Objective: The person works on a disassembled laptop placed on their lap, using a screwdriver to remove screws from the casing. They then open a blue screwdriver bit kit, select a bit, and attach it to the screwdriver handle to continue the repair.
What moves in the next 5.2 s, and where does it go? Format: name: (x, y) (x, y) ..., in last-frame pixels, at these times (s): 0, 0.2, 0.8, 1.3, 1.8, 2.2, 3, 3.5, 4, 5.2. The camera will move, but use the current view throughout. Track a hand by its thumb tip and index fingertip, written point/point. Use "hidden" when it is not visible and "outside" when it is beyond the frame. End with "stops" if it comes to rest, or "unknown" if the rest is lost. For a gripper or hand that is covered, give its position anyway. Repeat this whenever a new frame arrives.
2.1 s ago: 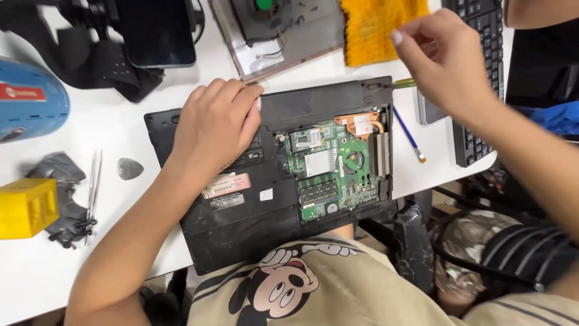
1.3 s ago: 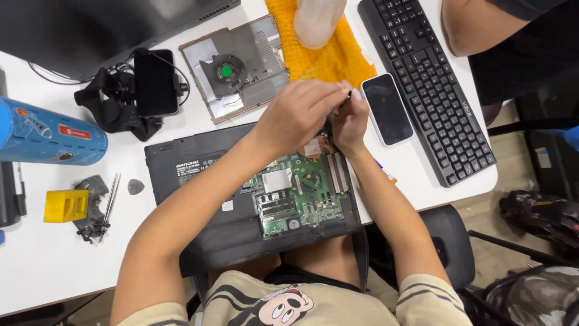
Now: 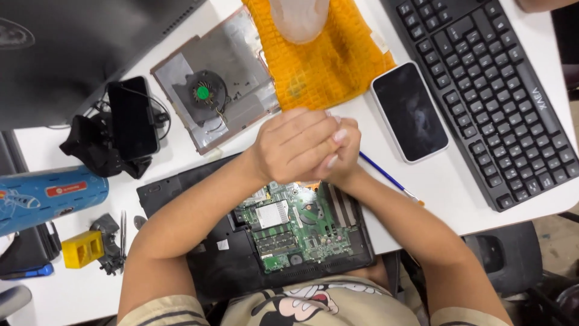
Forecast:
left hand: (343, 156)/(346, 138) (347, 151)/(349, 134) (324, 144)/(320, 132) (326, 143)/(309, 134) (330, 139)/(305, 131) (340, 133)/(321, 131) (328, 131)/(323, 136) (323, 125)/(317, 124) (321, 148)/(313, 118) (319, 138)/(319, 100)
right hand: (325, 159)/(319, 150) (336, 148)/(322, 153) (304, 144)/(306, 126) (343, 120)/(323, 123) (334, 131)/(318, 126) (309, 153)/(314, 144) (318, 146)/(307, 151) (312, 137)/(325, 143) (294, 139)/(303, 139) (292, 139)/(331, 146)

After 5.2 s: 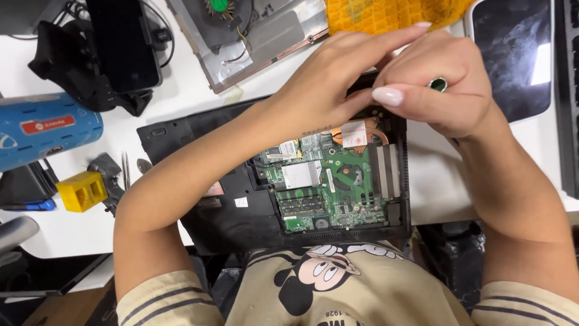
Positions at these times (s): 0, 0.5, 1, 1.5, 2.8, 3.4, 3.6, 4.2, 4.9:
green precision screwdriver: (432, 86) (423, 68) (400, 76) (410, 81) (415, 67) (393, 80) (391, 81) (397, 79) (369, 95)
left hand: (397, 88)/(417, 28) (393, 71)/(409, 46) (411, 64)/(391, 69) (410, 80)/(419, 71) (411, 93)/(411, 81) (402, 90)/(402, 90) (392, 81)/(378, 95) (407, 78)/(401, 80) (377, 89)/(389, 101)
right hand: (378, 91)/(434, 106) (375, 95)/(407, 119) (459, 44)/(435, 105) (479, 41)/(450, 102) (388, 72)/(398, 62) (365, 73)/(373, 63) (370, 57)/(371, 59) (366, 54)/(375, 37) (305, 64)/(329, 48)

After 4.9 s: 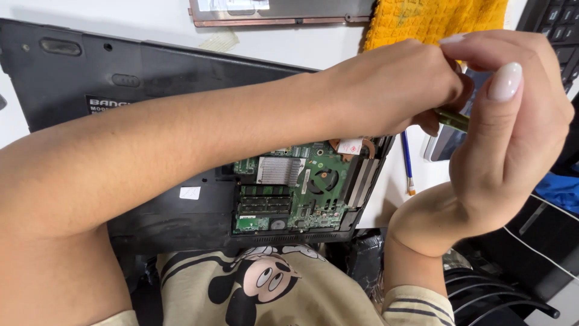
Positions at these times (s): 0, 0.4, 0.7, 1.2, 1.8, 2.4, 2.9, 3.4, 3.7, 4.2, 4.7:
green precision screwdriver: (451, 119) (463, 116) hidden hidden hidden hidden hidden hidden (444, 107) (521, 110) (485, 136)
left hand: (417, 107)/(430, 124) (455, 133)/(470, 120) (456, 148)/(499, 101) (447, 150)/(473, 126) (469, 109)/(476, 107) (471, 112)/(472, 102) (463, 117)/(447, 103) (462, 130)/(448, 117) (361, 92)/(374, 72) (189, 84)/(198, 77) (174, 56)/(180, 59)
right hand: (515, 77)/(451, 54) (541, 52)/(472, 27) (490, 80)/(465, 49) outside/(458, 36) (484, 18)/(450, 61) (484, 20)/(458, 52) outside/(445, 44) (473, 56)/(458, 103) (453, 86)/(476, 121) outside/(546, 108) (533, 161)/(513, 142)

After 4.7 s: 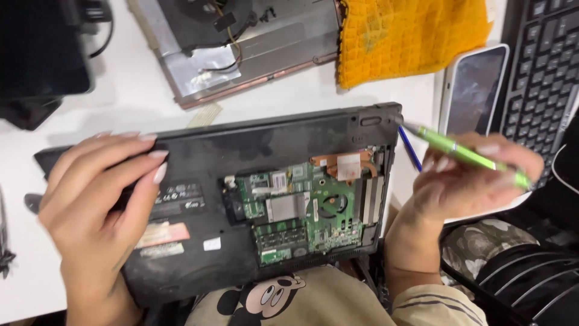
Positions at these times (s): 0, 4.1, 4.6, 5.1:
black laptop with exposed motherboard: (242, 201) hidden hidden (242, 214)
green precision screwdriver: (461, 152) (424, 137) (421, 135) (419, 132)
right hand: (511, 175)/(492, 154) (498, 170)/(462, 172) (488, 160)/(453, 172) (480, 158)/(437, 159)

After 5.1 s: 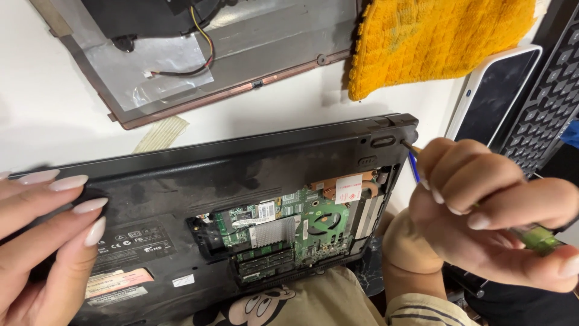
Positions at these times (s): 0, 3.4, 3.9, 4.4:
green precision screwdriver: (470, 192) (446, 170) (445, 176) (448, 159)
right hand: (572, 266)/(486, 226) (552, 280)/(503, 236) (533, 273)/(482, 238) outside/(518, 216)

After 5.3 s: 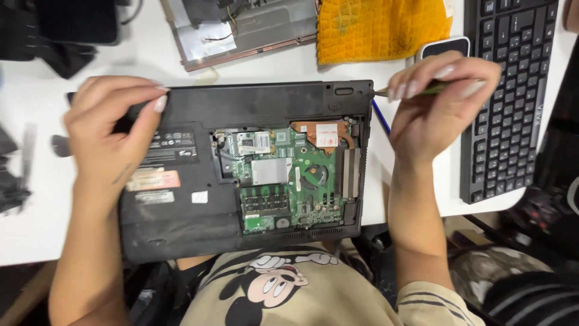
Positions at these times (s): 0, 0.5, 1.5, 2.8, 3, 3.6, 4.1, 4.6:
black laptop with exposed motherboard: (232, 170) (257, 172) stops
green precision screwdriver: (423, 89) (347, 115) (333, 102) hidden hidden hidden (354, 121) (232, 248)
left hand: (162, 95)/(165, 94) (348, 142)/(371, 117) (319, 113)/(317, 93) (374, 85)/(371, 116) (385, 89)/(378, 115) (361, 94)/(370, 120) (357, 136)/(342, 118) (230, 259)/(237, 240)
right hand: (470, 79)/(445, 77) (337, 106)/(333, 89) (403, 83)/(399, 92) (385, 109)/(387, 109) (386, 108)/(387, 109) (382, 108)/(381, 107) (389, 102)/(385, 104) (406, 100)/(398, 101)

